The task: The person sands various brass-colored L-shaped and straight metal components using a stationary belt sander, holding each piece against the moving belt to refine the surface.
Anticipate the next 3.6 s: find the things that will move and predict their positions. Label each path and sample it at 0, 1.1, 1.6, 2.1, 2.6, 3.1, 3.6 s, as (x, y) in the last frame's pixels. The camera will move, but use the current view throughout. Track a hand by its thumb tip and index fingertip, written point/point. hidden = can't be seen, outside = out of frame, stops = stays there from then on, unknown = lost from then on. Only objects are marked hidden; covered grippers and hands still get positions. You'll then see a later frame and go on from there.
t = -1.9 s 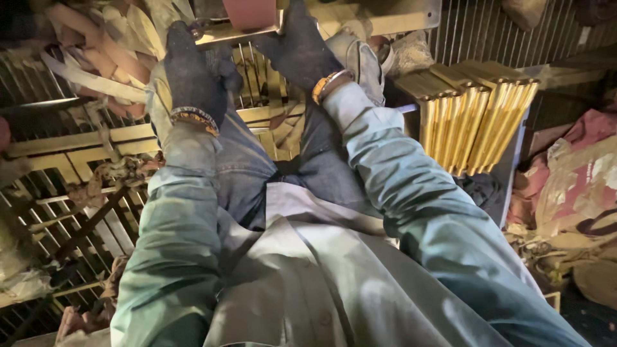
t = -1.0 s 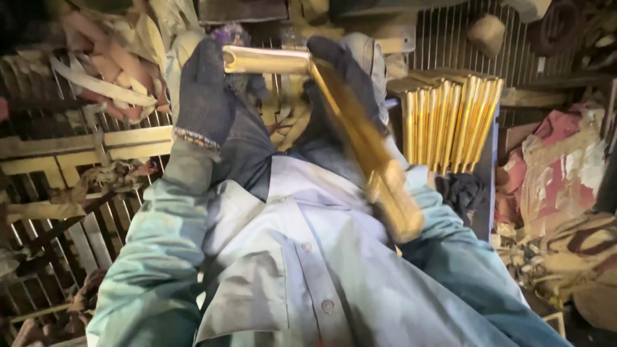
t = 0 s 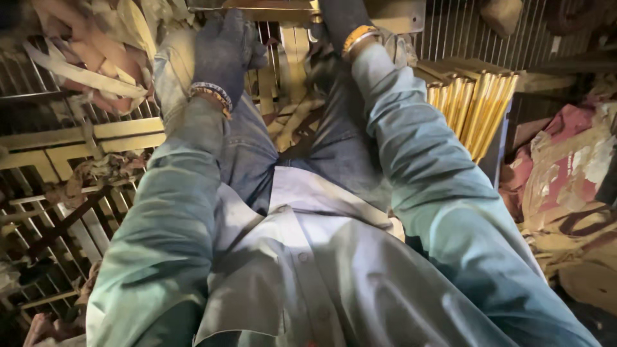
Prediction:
L-shaped brass handle: (289, 6) (294, 15) (288, 22) (312, 63) (296, 37) (295, 15) (312, 12)
left hand: (234, 11)/(247, 22) (241, 21)/(246, 23) (232, 19)/(238, 18) (244, 59)/(251, 61) (244, 32)/(256, 22) (250, 15)/(262, 21) (266, 35)/(267, 14)

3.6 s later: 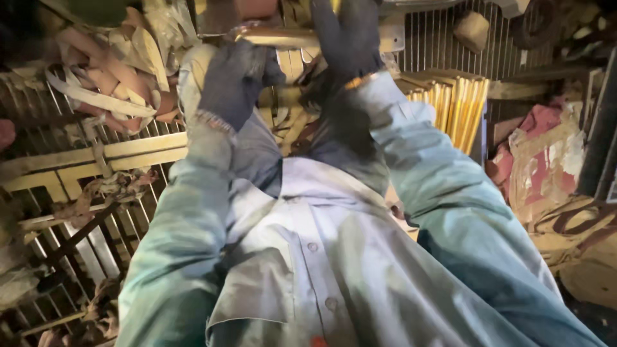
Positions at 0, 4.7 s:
L-shaped brass handle: (301, 40) outside
left hand: (260, 62)/(260, 44) outside

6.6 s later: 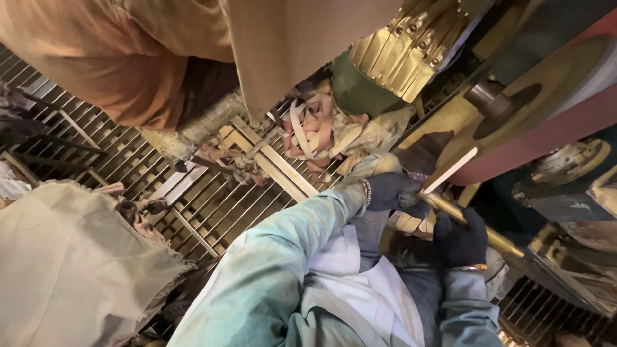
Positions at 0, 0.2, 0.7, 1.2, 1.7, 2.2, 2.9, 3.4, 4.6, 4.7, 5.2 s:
left hand: (418, 181)/(431, 188) (417, 185)/(427, 190) (419, 187)/(426, 195) (418, 185)/(423, 195) (416, 211)/(426, 194) (420, 206)/(423, 204) (422, 183)/(426, 202) (423, 181)/(422, 201) (434, 212)/(441, 204) (437, 208)/(440, 202) (440, 204)/(438, 210)
right hand: (439, 217)/(450, 211) (439, 216)/(457, 210) (439, 216)/(456, 210) (439, 218)/(459, 210) (440, 215)/(455, 213) (441, 215)/(454, 213) (442, 213)/(455, 212) (444, 210)/(457, 208) (461, 215)/(472, 210) (450, 217)/(469, 210) (458, 220)/(467, 210)

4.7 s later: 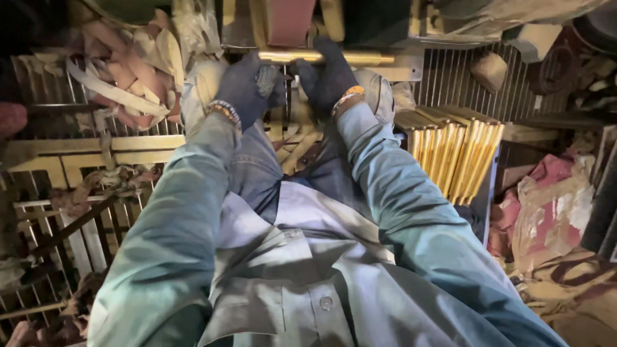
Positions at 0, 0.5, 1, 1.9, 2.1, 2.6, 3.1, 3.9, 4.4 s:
L-shaped brass handle: (303, 58) (310, 63) (293, 48) (296, 68) (296, 66) (294, 70) (288, 77) (301, 72) (306, 80)
left hand: (276, 75)/(274, 65) (282, 63)/(289, 69) (272, 54)/(280, 64) outside (7, 336)/outside outside (13, 334)/outside (288, 107)/(293, 95) (274, 93)/(282, 81)
right hand: (301, 68)/(314, 44) (310, 65)/(312, 45) (289, 56)/(292, 46) (314, 72)/(314, 60) (318, 55)/(310, 64) (303, 77)/(309, 66) (297, 83)/(303, 73) (317, 53)/(310, 66) (321, 73)/(307, 62)

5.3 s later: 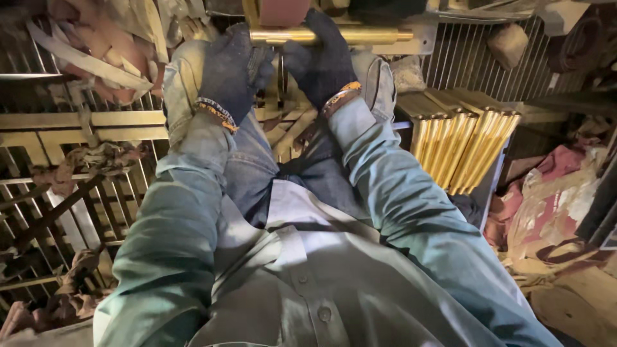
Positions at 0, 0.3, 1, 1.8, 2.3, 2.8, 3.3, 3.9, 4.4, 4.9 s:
L-shaped brass handle: (307, 37) (306, 33) (341, 102) (262, 132) (228, 39) (228, 37) (228, 37) (241, 83) (237, 44) (223, 40)
left hand: (241, 27)/(261, 34) (243, 28)/(264, 32) (278, 127)/(293, 93) (240, 116)/(256, 115) (203, 20)/(216, 18) (232, 55)/(229, 18) (212, 7)/(225, 20) (233, 77)/(227, 59) (226, 26)/(226, 15) (214, 17)/(225, 9)
right hand: (285, 52)/(305, 12) (293, 39)/(299, 7) (364, 108)/(334, 80) (322, 129)/(309, 105) (300, 45)/(285, 38) (304, 38)/(291, 37) (299, 43)/(286, 44) (327, 109)/(311, 87) (299, 50)/(288, 37) (278, 69)/(277, 51)

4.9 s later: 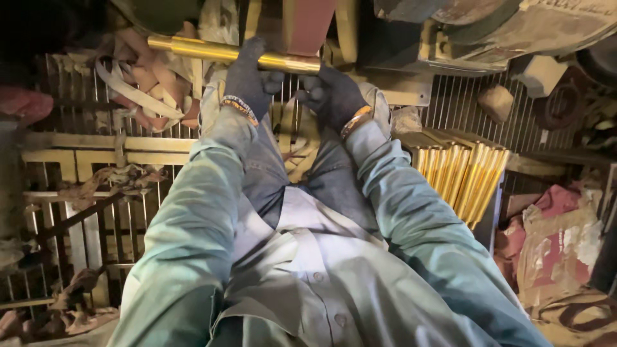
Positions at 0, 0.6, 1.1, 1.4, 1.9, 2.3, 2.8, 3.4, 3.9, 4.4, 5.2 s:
L-shaped brass handle: (262, 60) (267, 61) outside hidden hidden hidden hidden hidden hidden hidden hidden
L-shaped brass handle: (420, 161) (420, 161) (420, 161) (420, 161) (420, 161) (420, 161) (394, 150) (403, 137) (351, 102) (326, 87) (326, 82)
left hand: (257, 42)/(266, 38) (305, 134)/(287, 106) outside outside (235, 48)/(233, 22) (305, 89)/(309, 92) (304, 103)/(312, 91) (339, 99)/(349, 91) (301, 92)/(312, 91) (295, 75)/(301, 80) (293, 68)/(298, 94)
right hand: (305, 84)/(305, 71) (292, 119)/(297, 101) (321, 98)/(306, 96) (318, 105)/(306, 107) (314, 103)/(267, 109) (320, 158)/(320, 129) (387, 158)/(397, 160) (397, 114)/(396, 112) (340, 104)/(345, 78) (326, 95)/(326, 80) (326, 94)/(328, 84)

